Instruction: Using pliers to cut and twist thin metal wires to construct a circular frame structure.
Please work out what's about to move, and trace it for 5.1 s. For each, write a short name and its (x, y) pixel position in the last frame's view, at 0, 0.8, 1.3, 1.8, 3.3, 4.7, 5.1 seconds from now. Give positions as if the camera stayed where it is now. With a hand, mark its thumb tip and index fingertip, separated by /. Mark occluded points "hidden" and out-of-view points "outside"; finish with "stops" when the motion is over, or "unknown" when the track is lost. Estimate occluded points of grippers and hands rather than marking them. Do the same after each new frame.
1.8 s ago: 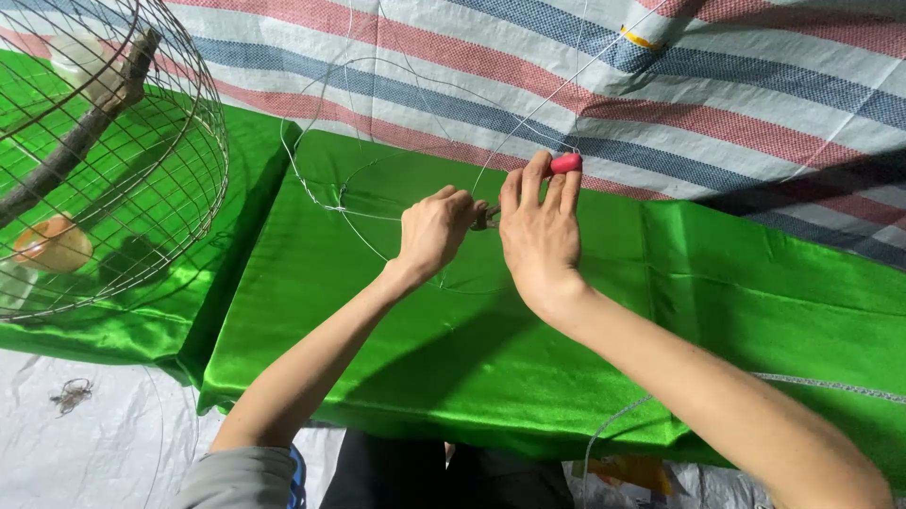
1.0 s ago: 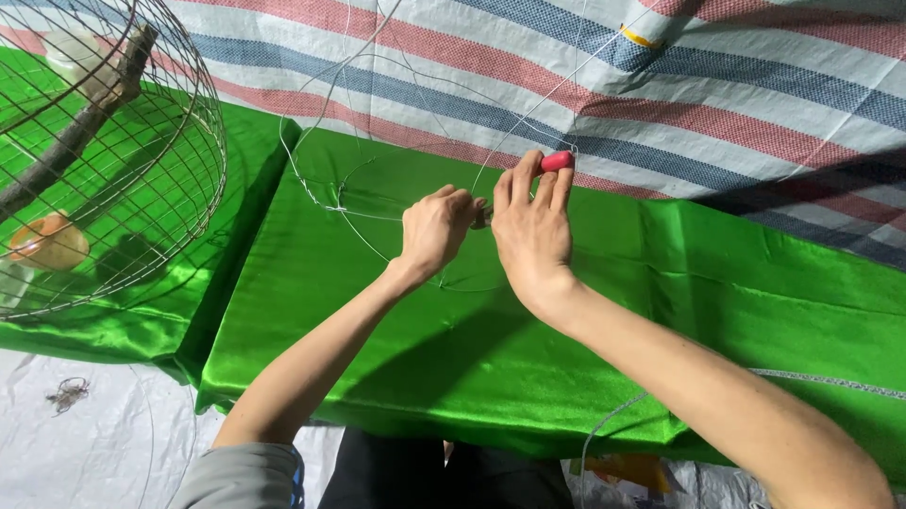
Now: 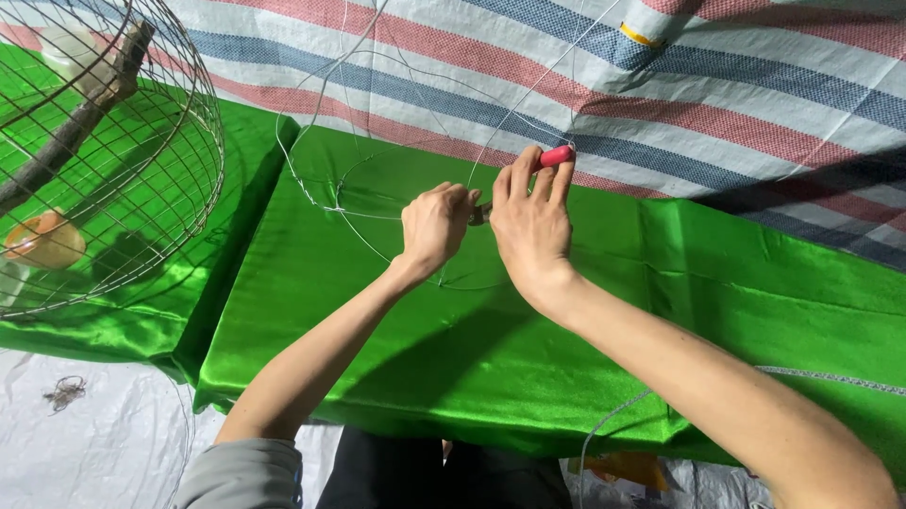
right hand: (516, 198)/(517, 167) (511, 206)/(516, 167) (510, 210)/(513, 158) (509, 220)/(524, 162) (500, 199)/(526, 155) (515, 181)/(529, 148) (511, 185)/(522, 155)

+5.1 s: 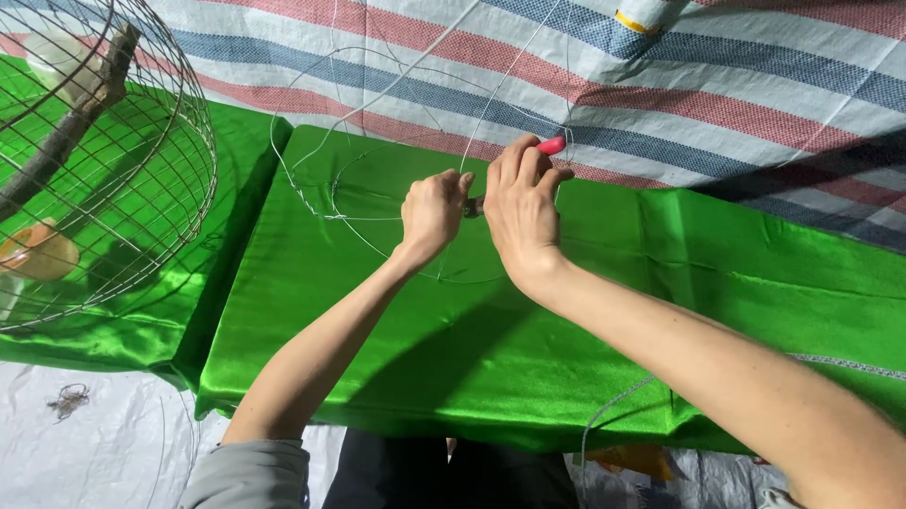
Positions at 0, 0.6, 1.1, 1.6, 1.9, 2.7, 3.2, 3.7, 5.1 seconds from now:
red-handled pliers: (510, 188) (511, 188) (511, 185) (507, 184) (508, 184) (510, 185) (515, 184) (510, 184) (597, 288)
left hand: (467, 175)/(463, 201) (465, 174)/(465, 198) (465, 173)/(462, 198) (465, 171)/(465, 197) (467, 171)/(466, 197) (469, 173)/(470, 197) (471, 175)/(473, 199) (467, 177)/(465, 198) (461, 206)/(465, 206)
right hand: (508, 180)/(518, 149) (506, 179)/(520, 157) (497, 182)/(521, 157) (496, 180)/(515, 160) (497, 178)/(516, 160) (496, 174)/(515, 157) (499, 199)/(523, 157) (497, 203)/(515, 152) (557, 236)/(556, 220)

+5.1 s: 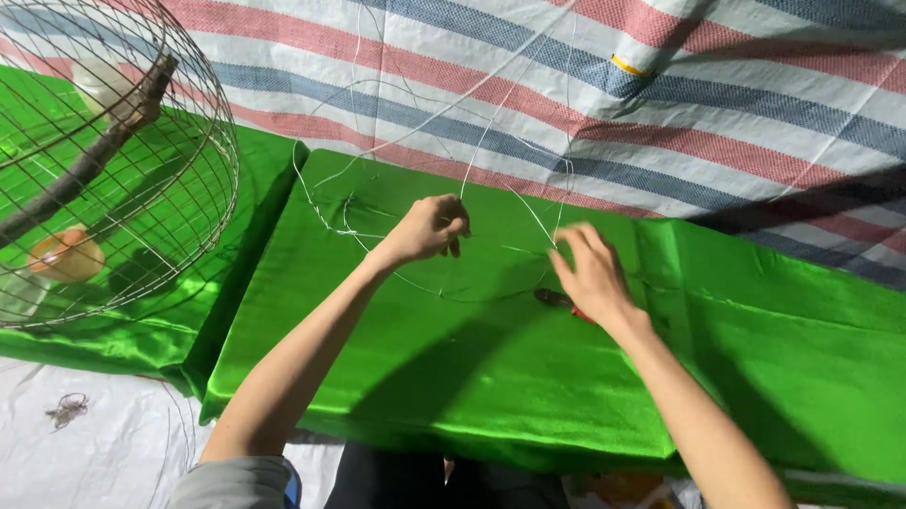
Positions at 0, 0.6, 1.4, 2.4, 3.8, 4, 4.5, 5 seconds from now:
left hand: (464, 225)/(467, 226) (466, 220)/(461, 197) (473, 201)/(471, 182) (505, 74)/(499, 103) (464, 191)/(462, 180) (453, 234)/(454, 204) (448, 269)/(435, 244) (442, 283)/(451, 275)
right hand: (554, 257)/(553, 241) (461, 232)/(457, 245) (459, 222)/(455, 236) (456, 224)/(448, 235) (460, 221)/(456, 223) (460, 210)/(447, 207) (467, 201)/(454, 204) (472, 198)/(456, 205)

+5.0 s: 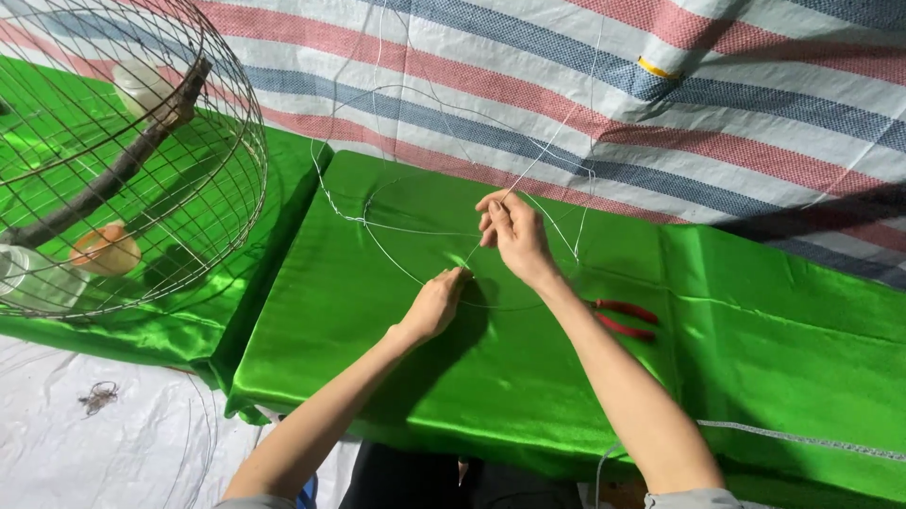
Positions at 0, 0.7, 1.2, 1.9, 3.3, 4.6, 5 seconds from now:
left hand: (462, 287)/(471, 279) (457, 301)/(470, 278) (446, 263)/(433, 225) (338, 199)/(382, 203) (327, 185)/(370, 196) (476, 245)/(479, 245) (476, 244)/(482, 249)
right hand: (495, 203)/(480, 210) (482, 211)/(468, 219) (487, 211)/(473, 219) (497, 225)/(485, 230) (455, 239)/(446, 241) (466, 228)/(461, 230) (470, 210)/(468, 227)

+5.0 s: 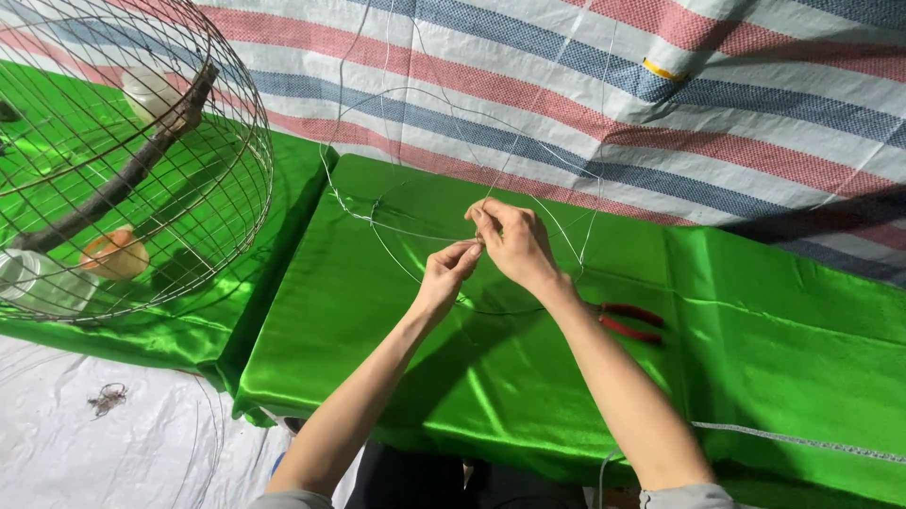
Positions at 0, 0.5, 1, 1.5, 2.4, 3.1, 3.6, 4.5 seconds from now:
left hand: (481, 246)/(487, 251) (468, 248)/(475, 249) (464, 235)/(478, 253) (469, 235)/(473, 257) (467, 235)/(471, 254) (472, 239)/(475, 217) (484, 238)/(477, 235) (478, 224)/(475, 228)
right hand: (475, 212)/(473, 229) (475, 208)/(460, 211) (483, 204)/(470, 211) (479, 207)/(469, 214) (476, 206)/(467, 226) (480, 213)/(474, 215) (478, 214)/(475, 207) (488, 241)/(482, 228)

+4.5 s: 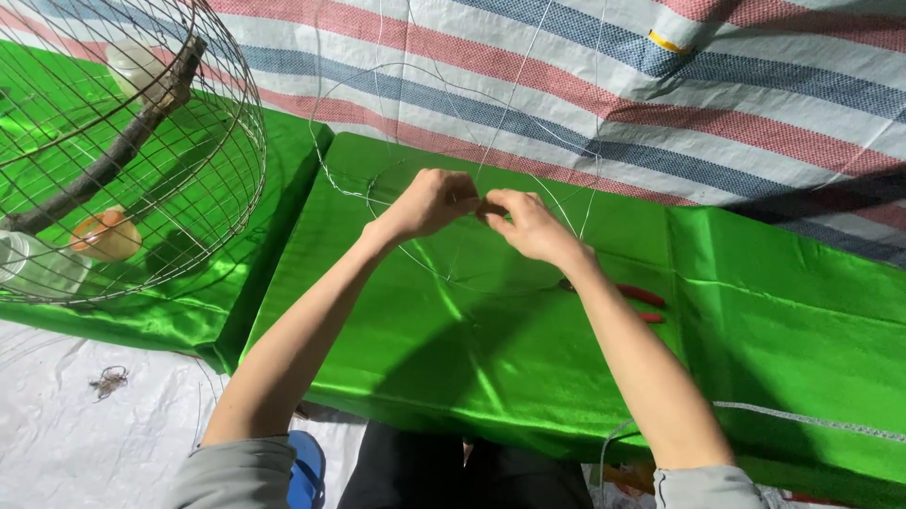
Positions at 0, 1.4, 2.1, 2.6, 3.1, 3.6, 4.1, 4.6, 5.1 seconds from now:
red-handled pliers: (626, 300) (626, 300) (626, 300) (613, 297) (618, 299) (606, 253) (544, 218) (529, 214) (525, 214)
left hand: (477, 203)/(474, 207) (482, 211)/(479, 217) (483, 214)/(477, 218) (480, 214)/(477, 216) (475, 214)/(471, 215) (472, 215)/(467, 217) (470, 210)/(464, 215) stops
right hand: (487, 221)/(481, 208) (443, 273)/(448, 276) (537, 260)/(533, 249) (622, 322)/(617, 281) (622, 316)/(621, 284) (607, 277)/(616, 260) (550, 222)/(558, 187) (524, 220)/(543, 182) (518, 220)/(538, 183)

